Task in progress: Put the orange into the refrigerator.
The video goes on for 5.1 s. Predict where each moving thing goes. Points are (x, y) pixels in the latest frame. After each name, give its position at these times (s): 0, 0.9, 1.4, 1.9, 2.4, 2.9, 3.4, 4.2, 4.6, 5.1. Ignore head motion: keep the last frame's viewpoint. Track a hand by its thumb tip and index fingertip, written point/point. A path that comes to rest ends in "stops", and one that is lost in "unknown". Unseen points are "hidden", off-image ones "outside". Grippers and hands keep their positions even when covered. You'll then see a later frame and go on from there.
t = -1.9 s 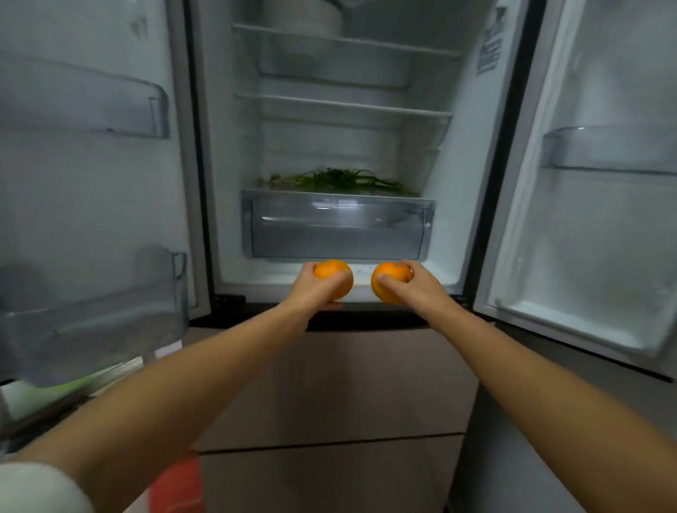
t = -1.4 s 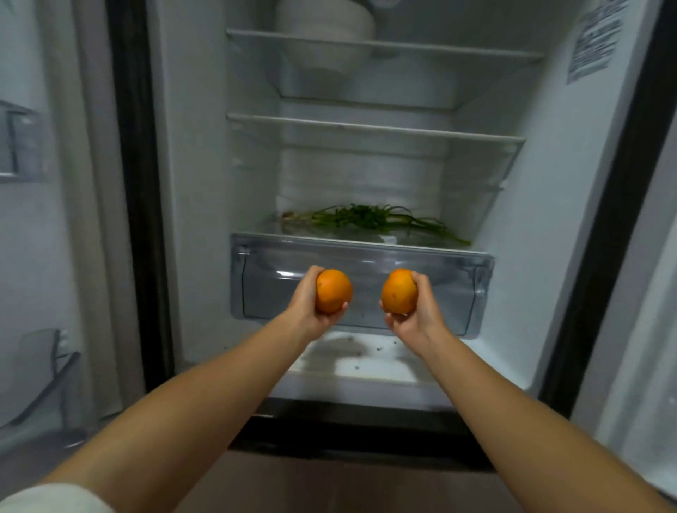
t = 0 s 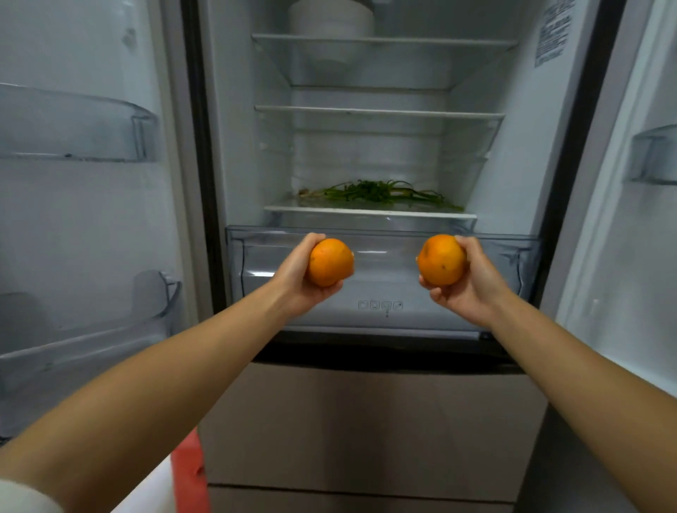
orange: (330, 262) (350, 254) (347, 256) (355, 260) (355, 260) hidden hidden hidden hidden hidden
orange: (441, 260) (381, 261) (376, 261) (379, 258) (379, 258) hidden hidden hidden hidden hidden
clear plastic fridge drawer: (383, 280) (369, 280) stops
left hand: (330, 236)/(334, 246) (357, 259)/(355, 258) (355, 262)/(352, 243) (339, 188)/(331, 196) (269, 314)/(261, 309) outside unknown
right hand: (446, 240)/(423, 251) (376, 266)/(377, 259) (362, 256)/(366, 246) (367, 198)/(370, 205) (293, 316)/(293, 309) outside unknown

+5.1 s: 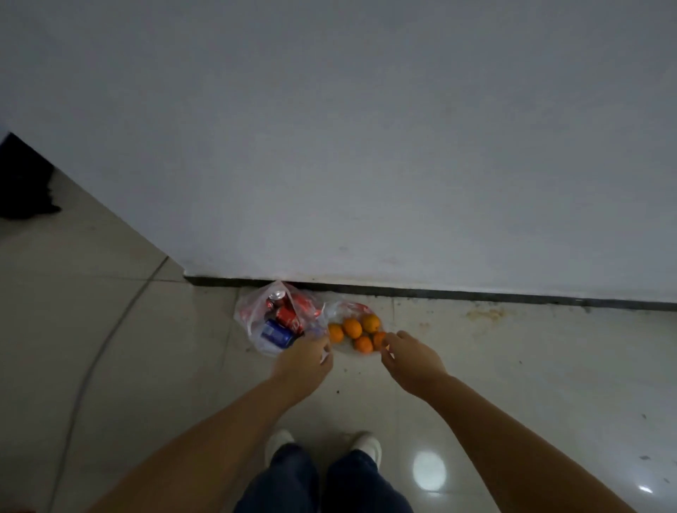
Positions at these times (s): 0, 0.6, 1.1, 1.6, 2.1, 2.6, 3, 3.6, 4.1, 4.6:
orange: (335, 333) (340, 337) (342, 334) (340, 330) (357, 329) (429, 319) outside hidden hidden hidden
orange: (352, 328) (350, 328) (349, 331) (359, 333) (386, 338) (506, 364) outside hidden hidden hidden
left hand: (331, 349)/(328, 352) (343, 329)/(342, 325) (349, 340)/(342, 323) (343, 339)/(342, 319) (365, 341)/(359, 314) (435, 346)/(437, 301) outside unknown
right hand: (381, 344)/(382, 341) (348, 329)/(346, 313) (347, 333)/(344, 317) (353, 340)/(358, 322) (381, 343)/(388, 317) (492, 369)/(524, 336) outside unknown

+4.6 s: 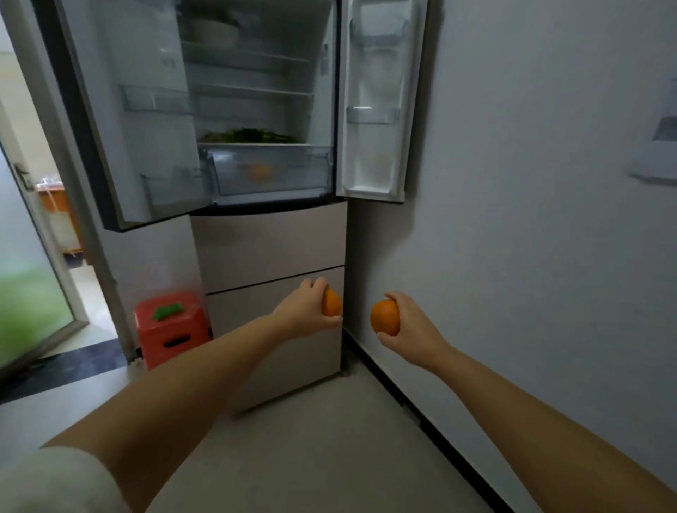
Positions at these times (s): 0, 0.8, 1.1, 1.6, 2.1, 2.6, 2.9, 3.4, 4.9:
orange: (331, 304) (285, 178) (267, 129) (236, 145) (229, 174) (223, 177) (223, 178) (223, 178) hidden
orange: (385, 317) (308, 179) (289, 131) (260, 146) (237, 176) (237, 179) (240, 177) (240, 177) hidden
left hand: (343, 316)/(330, 286) (291, 188)/(280, 175) (273, 138)/(263, 124) (242, 153)/(238, 147) (238, 182)/(230, 181) (232, 184)/(222, 183) (227, 155)/(220, 153) (239, 129)/(232, 131) unknown
right hand: (375, 333)/(385, 292) (302, 178)/(306, 166) (283, 134)/(285, 119) (255, 144)/(249, 142) (240, 176)/(227, 168) (241, 181)/(226, 170) (236, 155)/(229, 152) (256, 131)/(252, 127) outside

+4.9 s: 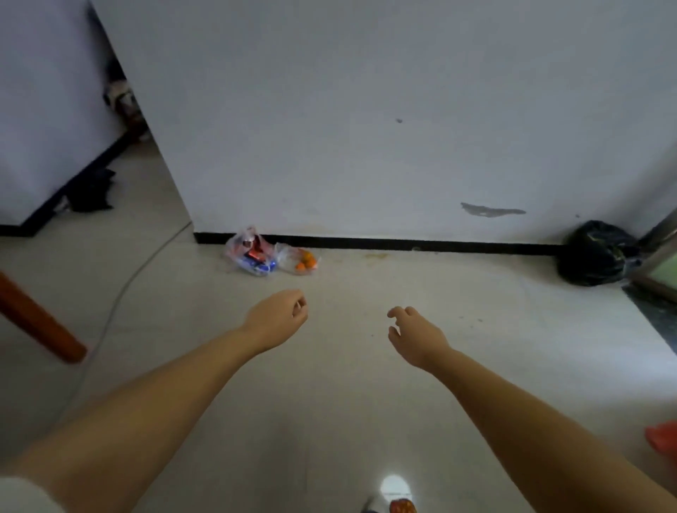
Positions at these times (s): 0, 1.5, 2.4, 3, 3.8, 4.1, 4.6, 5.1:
orange: (300, 267) (300, 267) (305, 272) (289, 240) (284, 140) (309, 113) (333, 136) (285, 298)
orange: (311, 263) (311, 263) (308, 265) (298, 234) (303, 143) (328, 124) (338, 162) (235, 342)
left hand: (305, 308)/(302, 313) (277, 214)/(276, 217) (306, 270)/(306, 265) (288, 239)/(289, 232) (286, 140)/(284, 133) (308, 117)/(313, 108) (320, 140)/(343, 127) (252, 295)/(296, 288)
right hand: (389, 322)/(389, 310) (298, 220)/(297, 222) (307, 267)/(309, 262) (294, 239)/(299, 230) (298, 149)/(305, 142) (320, 128)/(334, 120) (322, 159)/(348, 152) (223, 313)/(249, 325)

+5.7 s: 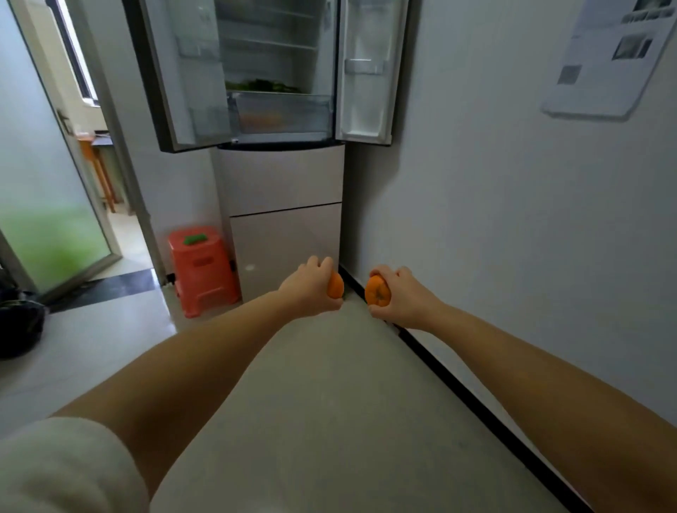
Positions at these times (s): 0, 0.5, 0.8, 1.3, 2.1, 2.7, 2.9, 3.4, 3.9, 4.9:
orange: (334, 286) (360, 220) (352, 191) (311, 158) (282, 84) (290, 117) (291, 125) (290, 120) stops
orange: (378, 291) (397, 219) (382, 189) (331, 153) (297, 82) (304, 118) (302, 123) (306, 121) (306, 121) hidden
left hand: (342, 300)/(332, 269) (366, 230)/(359, 213) (357, 197)/(349, 184) (317, 163)/(307, 154) (287, 89)/(282, 81) (291, 120)/(293, 116) (292, 127)/(292, 126) (289, 123)/(294, 115) (283, 106)/(281, 107) (249, 154)/(252, 161)
right hand: (369, 307)/(370, 274) (389, 227)/(393, 209) (377, 196)/(376, 180) (327, 159)/(325, 146) (295, 89)/(292, 78) (301, 120)/(302, 121) (297, 123)/(298, 125) (294, 110)/(297, 112) (288, 98)/(290, 101) (265, 162)/(256, 161)

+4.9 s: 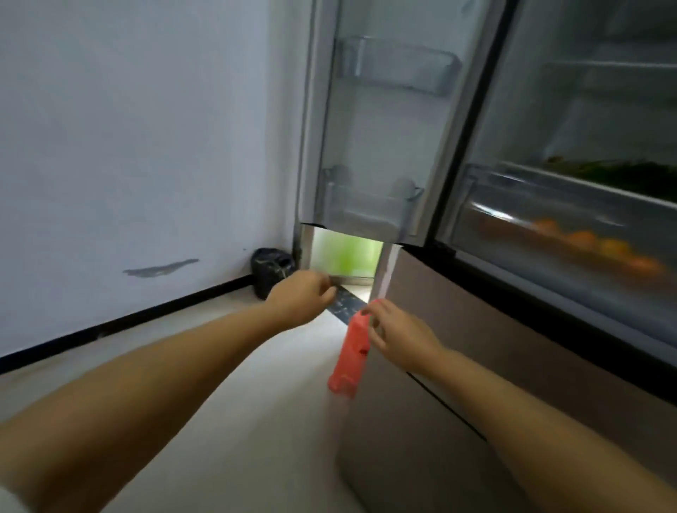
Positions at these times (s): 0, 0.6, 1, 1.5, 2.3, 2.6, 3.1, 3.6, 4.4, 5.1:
left hand: (333, 287)/(321, 303) outside outside outside outside outside outside outside outside outside
right hand: (366, 323)/(360, 307) outside outside outside outside outside outside outside outside outside

